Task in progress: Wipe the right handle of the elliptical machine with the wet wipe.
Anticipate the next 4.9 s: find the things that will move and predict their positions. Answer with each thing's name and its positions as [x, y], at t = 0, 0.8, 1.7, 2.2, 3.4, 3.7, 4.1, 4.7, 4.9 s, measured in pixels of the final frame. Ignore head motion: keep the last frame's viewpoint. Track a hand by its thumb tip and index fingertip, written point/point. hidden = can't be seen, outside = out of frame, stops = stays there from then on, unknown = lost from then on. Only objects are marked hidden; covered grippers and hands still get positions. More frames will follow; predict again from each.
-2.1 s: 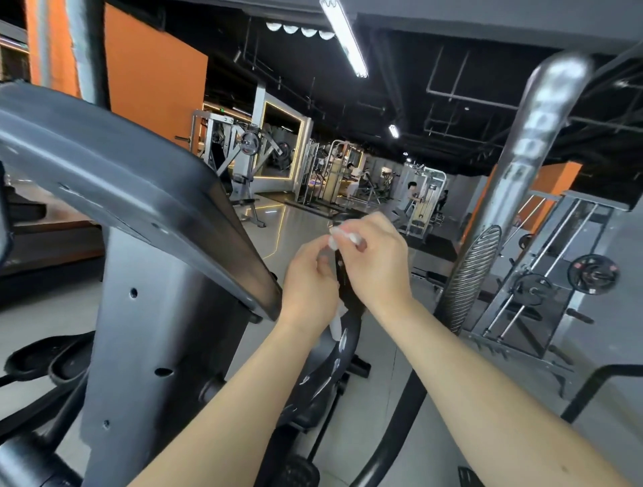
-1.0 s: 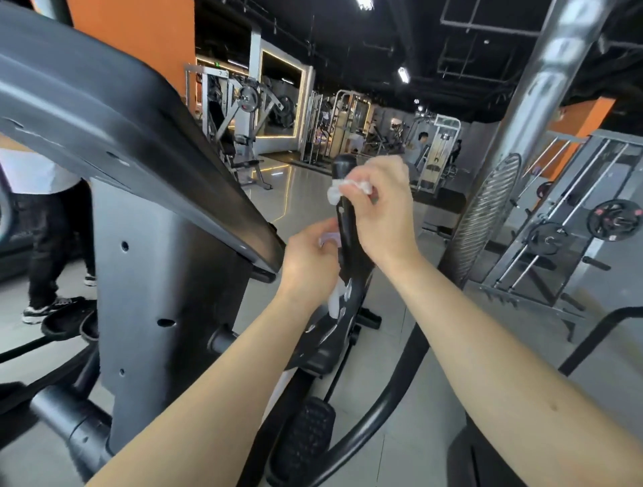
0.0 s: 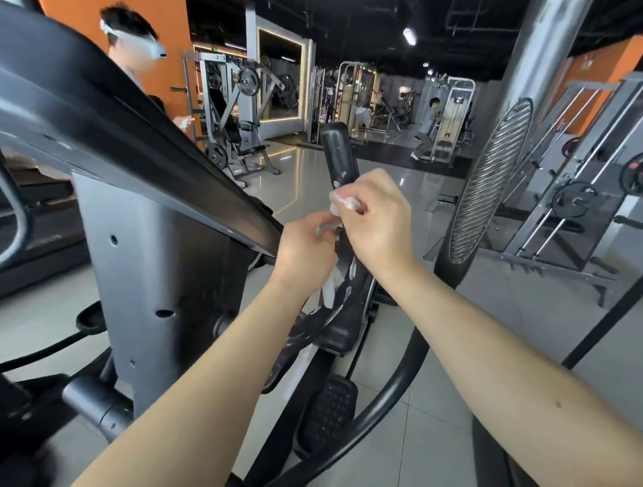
small crumpled white wet wipe: [344, 203] [351, 279] [353, 306] [342, 305] [337, 293] [345, 274] [344, 279] [337, 310] [335, 319]
white wet wipe: [331, 286] [326, 299] [292, 355] [288, 367] [273, 349] stops
left hand: [321, 233]/[343, 219] [326, 244]/[351, 232] [333, 296]/[338, 302] [328, 306]/[338, 308] [304, 312]/[305, 319] [303, 312]/[302, 320] [308, 310]/[314, 313] [309, 311]/[317, 311] [308, 310]/[311, 316]
right hand: [346, 201]/[342, 204] [347, 278]/[345, 283] [361, 316]/[354, 298] [347, 302]/[344, 287] [341, 292]/[335, 287] [355, 282]/[349, 278] [360, 280]/[354, 285] [351, 314]/[339, 313] [330, 322]/[329, 321]

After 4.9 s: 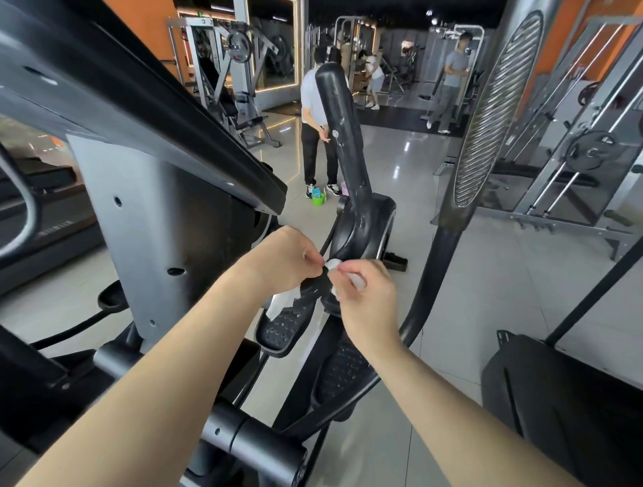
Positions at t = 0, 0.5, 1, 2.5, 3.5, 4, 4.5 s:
small crumpled white wet wipe: [342, 273] [330, 276] [357, 238] [299, 294] [317, 277] [306, 279] [337, 252]
white wet wipe: [282, 301] [281, 303] [279, 306] [243, 352] [249, 369] [247, 370] [256, 371]
left hand: [314, 265]/[318, 272] [316, 265]/[320, 274] [313, 269]/[317, 263] [281, 286]/[283, 289] [280, 292]/[282, 284] [280, 293]/[282, 286] [273, 294]/[280, 284]
right hand: [337, 276]/[336, 275] [333, 274]/[324, 276] [355, 240]/[349, 243] [301, 294]/[297, 292] [318, 284]/[318, 286] [314, 281]/[310, 282] [351, 248]/[343, 254]

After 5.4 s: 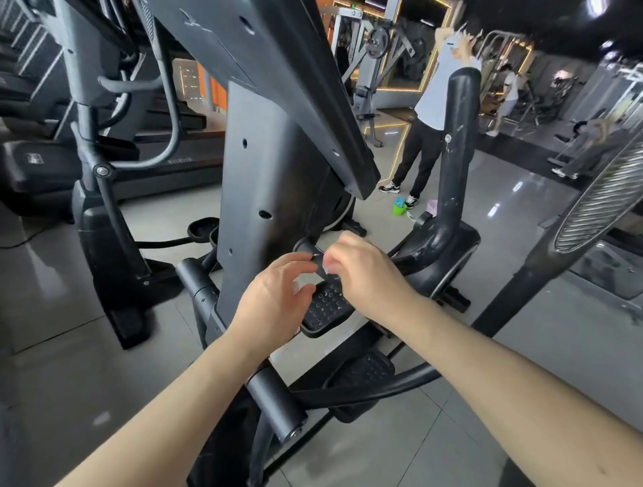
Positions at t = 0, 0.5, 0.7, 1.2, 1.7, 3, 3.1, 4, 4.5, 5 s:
small crumpled white wet wipe: hidden hidden [366, 280] [334, 266] [304, 251] hidden hidden [361, 282] [426, 257] [431, 243]
left hand: [308, 283]/[319, 270] [309, 278]/[316, 269] [309, 279]/[316, 271] [289, 269]/[299, 255] [286, 263]/[293, 249] [280, 267]/[292, 250] [277, 269]/[293, 256] [321, 266]/[327, 267] [350, 269]/[343, 273] [344, 264]/[349, 259]
right hand: [336, 264]/[332, 270] [347, 278]/[341, 281] [378, 285]/[369, 287] [335, 271]/[326, 283] [311, 247]/[306, 253] [311, 255]/[304, 262] [308, 255]/[299, 261] [352, 289]/[356, 281] [426, 261]/[426, 260] [429, 250]/[430, 250]

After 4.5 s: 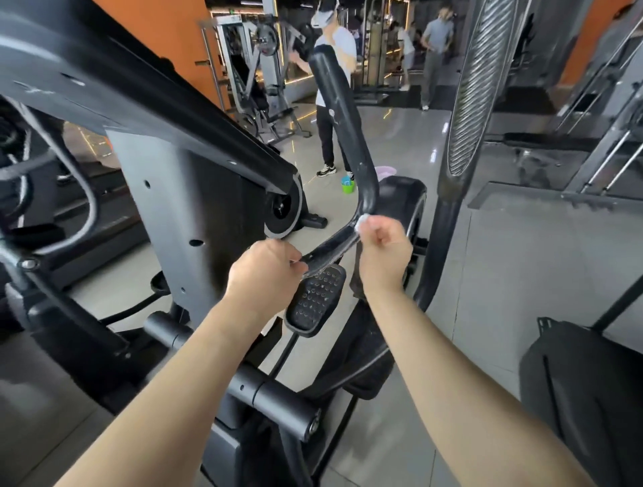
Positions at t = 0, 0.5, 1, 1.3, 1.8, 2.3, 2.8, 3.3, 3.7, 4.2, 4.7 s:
small crumpled white wet wipe: [362, 223] [360, 209] [358, 178] [328, 248] [307, 297] [263, 305] [242, 307] [296, 256] [300, 232] hidden hidden
white wet wipe: hidden hidden hidden hidden [272, 358] [280, 347] [319, 346] [334, 271] [345, 243] [340, 164] [321, 48]
left hand: [297, 261]/[294, 266] [291, 258]/[296, 252] [292, 258]/[298, 256] [292, 261]/[297, 258] [312, 303]/[316, 299] [274, 302]/[280, 315] [239, 302]/[255, 311] [326, 251]/[331, 259] [326, 225]/[322, 244] [326, 171]/[345, 179] [302, 87]/[314, 58]
right hand: [363, 226]/[362, 226] [361, 216]/[361, 216] [368, 189]/[363, 191] [332, 251]/[329, 252] [313, 304]/[314, 303] [274, 357]/[282, 351] [320, 349]/[303, 344] [331, 265]/[331, 276] [355, 232]/[347, 229] [343, 162]/[337, 165] [322, 59]/[326, 61]

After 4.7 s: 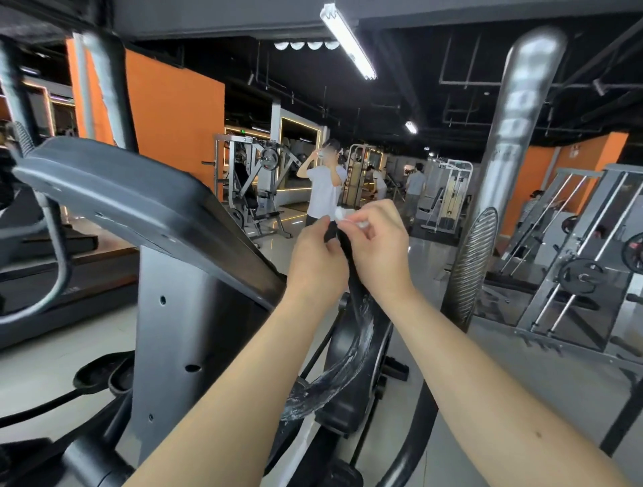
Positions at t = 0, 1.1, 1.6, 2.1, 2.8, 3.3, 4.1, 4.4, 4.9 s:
white wet wipe: [347, 216] [354, 251] [363, 261] [355, 285] [357, 258] [356, 266] [366, 282] [373, 334] [370, 319]
left hand: [328, 243]/[340, 221] [330, 250]/[341, 219] [336, 255]/[342, 235] [340, 277]/[354, 260] [337, 274]/[364, 253] [337, 281]/[363, 268] [341, 299]/[363, 283] [343, 304]/[370, 287] [345, 307]/[372, 290]
right hand: [346, 223]/[349, 225] [364, 251]/[358, 249] [370, 261]/[364, 262] [364, 290]/[359, 289] [360, 264]/[357, 257] [362, 275]/[359, 269] [372, 288]/[367, 286] [376, 341]/[369, 340] [369, 329]/[367, 322]

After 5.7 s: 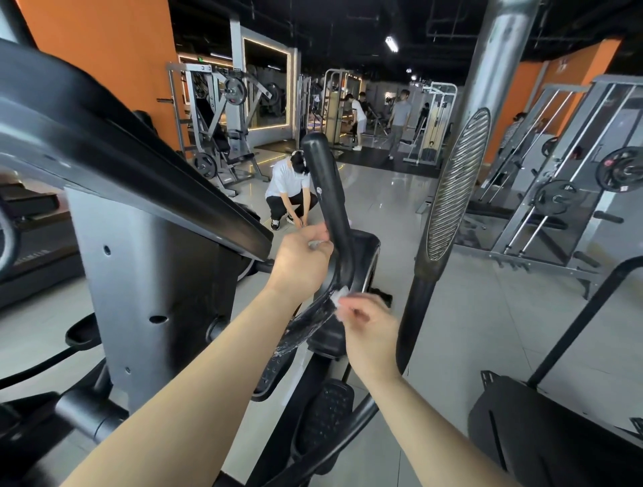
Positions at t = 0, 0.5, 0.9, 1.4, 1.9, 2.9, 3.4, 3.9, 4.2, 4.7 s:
small crumpled white wet wipe: [313, 245] [313, 246] [297, 262] hidden hidden hidden hidden [229, 362] [230, 360] hidden
white wet wipe: [340, 297] [324, 326] [345, 267] [294, 315] [328, 297] [282, 317] [302, 318] [273, 368] [318, 317] [285, 326]
left hand: [325, 241]/[353, 226] [321, 244]/[336, 223] [306, 261]/[317, 257] [260, 327]/[259, 333] [259, 331]/[259, 333] [256, 328]/[259, 328] [252, 335]/[257, 326] [234, 356]/[240, 334] [235, 355]/[239, 334] [230, 354]/[229, 334]
right hand: [339, 308]/[335, 305] [323, 334]/[320, 327] [352, 270]/[343, 264] [290, 313]/[286, 314] [340, 294]/[324, 291] [297, 306]/[280, 303] [311, 322]/[301, 317] [276, 373]/[270, 374] [326, 303]/[320, 304] [294, 318]/[283, 320]

